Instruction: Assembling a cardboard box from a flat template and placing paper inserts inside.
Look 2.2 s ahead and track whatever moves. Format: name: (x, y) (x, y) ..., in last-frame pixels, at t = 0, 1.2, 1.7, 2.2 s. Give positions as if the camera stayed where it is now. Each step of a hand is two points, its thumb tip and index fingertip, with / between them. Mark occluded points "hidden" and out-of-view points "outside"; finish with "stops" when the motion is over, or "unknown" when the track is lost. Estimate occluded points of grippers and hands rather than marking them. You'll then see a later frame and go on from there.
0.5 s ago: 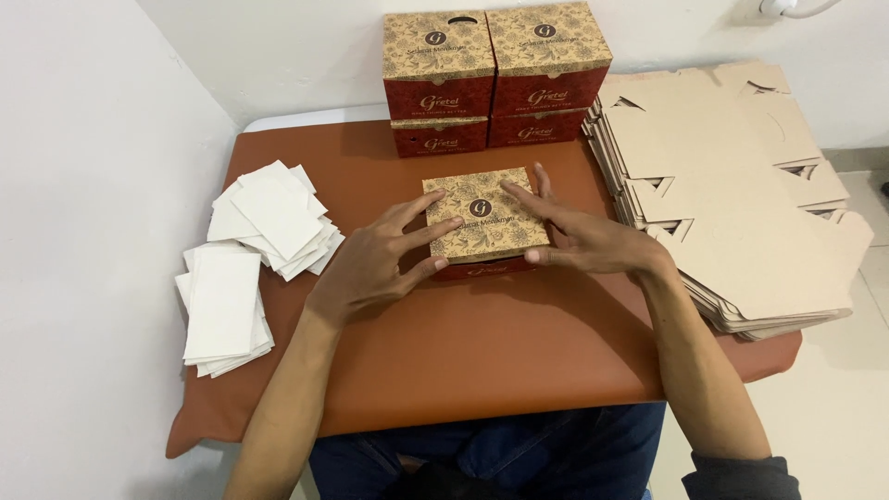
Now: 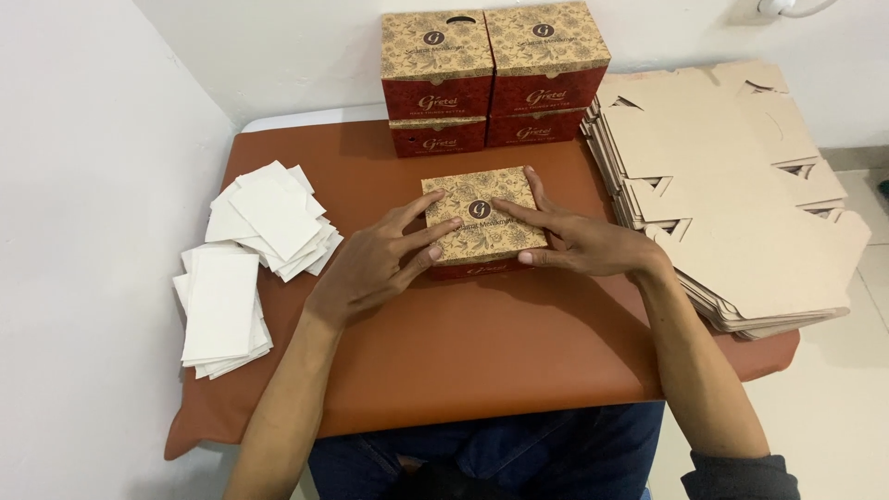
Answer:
red cardboard box with gold patterned lid: (483, 222) (484, 223) (581, 32) (564, 13)
left hand: (437, 251)/(463, 224) (455, 279)/(471, 220) (535, 73)/(538, 6) (520, 34)/outside
right hand: (511, 268)/(479, 200) (519, 266)/(486, 203) (636, 54)/(629, 3) (611, 10)/outside

